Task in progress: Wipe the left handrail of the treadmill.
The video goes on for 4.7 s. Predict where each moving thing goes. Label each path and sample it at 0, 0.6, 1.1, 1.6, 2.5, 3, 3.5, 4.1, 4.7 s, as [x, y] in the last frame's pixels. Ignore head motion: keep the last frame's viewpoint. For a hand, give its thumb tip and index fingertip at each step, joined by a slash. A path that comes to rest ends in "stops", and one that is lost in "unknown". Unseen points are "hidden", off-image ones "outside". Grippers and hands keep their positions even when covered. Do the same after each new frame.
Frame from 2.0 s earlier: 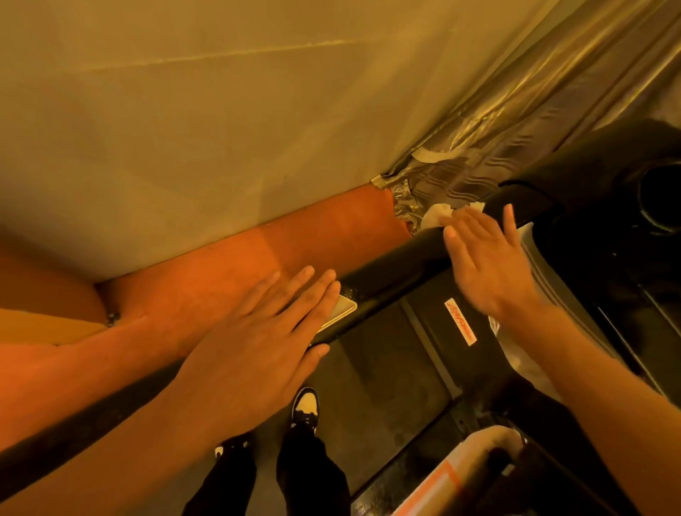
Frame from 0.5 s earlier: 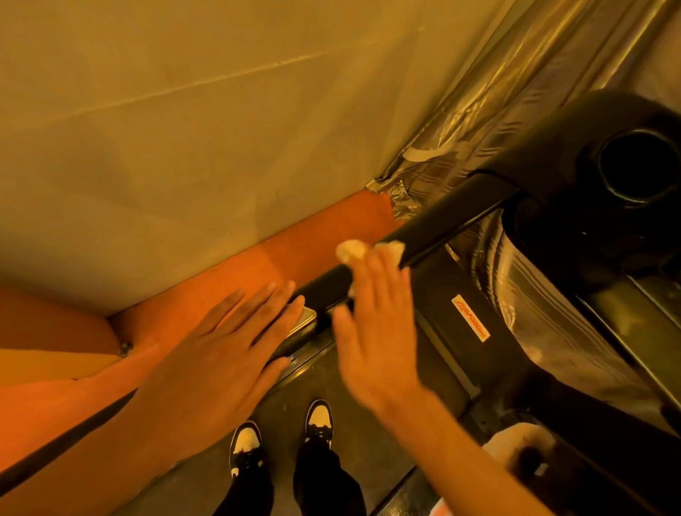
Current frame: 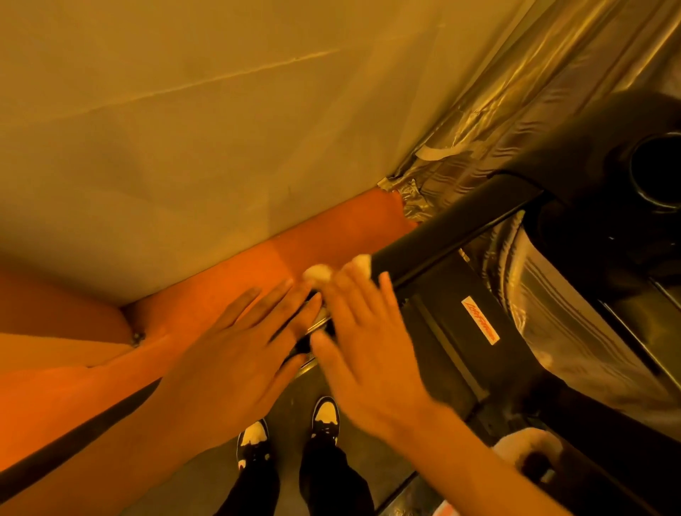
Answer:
crumpled white wipe: [336, 273] [377, 243] [381, 242] [360, 271] [315, 305] [212, 369] [224, 365] [318, 287] [177, 355]
left hand: [305, 351]/[311, 294] [302, 347]/[294, 287] [303, 348]/[297, 288] [304, 346]/[298, 287] [166, 471]/[190, 384] [122, 511]/[159, 418] [128, 502]/[159, 413] stops
right hand: [312, 328]/[318, 274] [373, 262]/[367, 243] [390, 267]/[377, 237] [354, 317]/[360, 266] [299, 354]/[305, 293] [184, 444]/[217, 358] [201, 438]/[231, 350] [273, 319]/[312, 283] [144, 410]/[185, 363]

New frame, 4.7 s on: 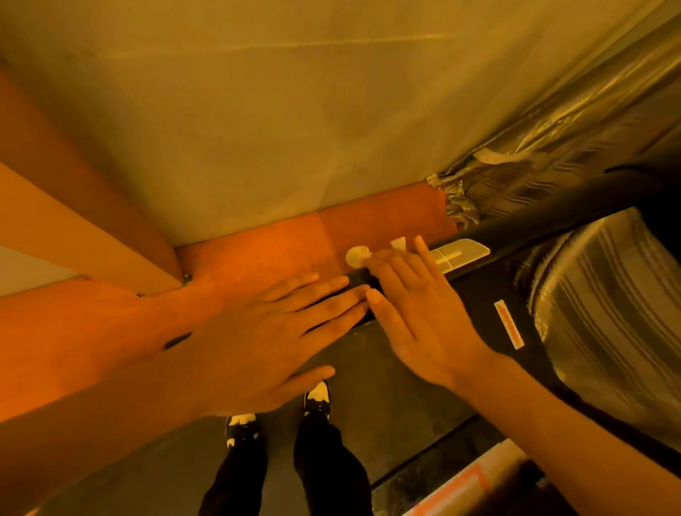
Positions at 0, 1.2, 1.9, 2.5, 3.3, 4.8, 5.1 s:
crumpled white wipe: [376, 254] [401, 265] [478, 229] [373, 252] [467, 238] [380, 262] [397, 248]
left hand: [333, 357]/[356, 294] [338, 371]/[360, 292] [340, 367]/[358, 291] [334, 356]/[351, 288] stops
right hand: [365, 285]/[362, 268] [396, 307]/[396, 260] [472, 261]/[468, 231] [372, 276]/[365, 264] [453, 270]/[443, 238] [381, 305]/[365, 265] [406, 256]/[392, 253]

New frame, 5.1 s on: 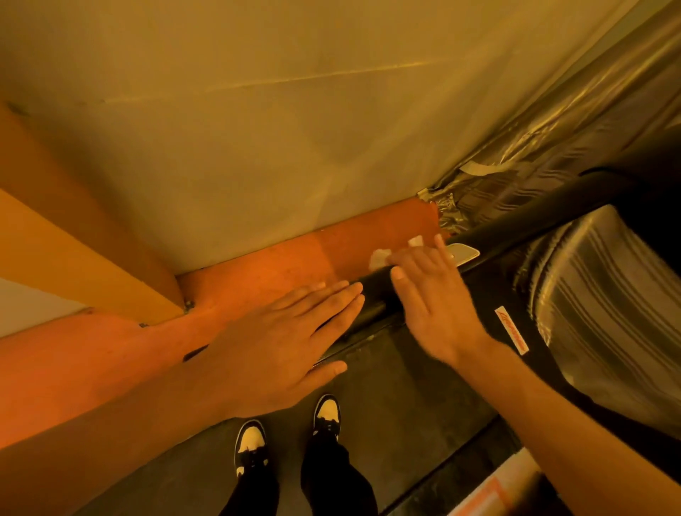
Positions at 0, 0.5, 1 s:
right hand: [401, 260]/[388, 260] [395, 264]/[388, 265] [392, 272]/[387, 262]

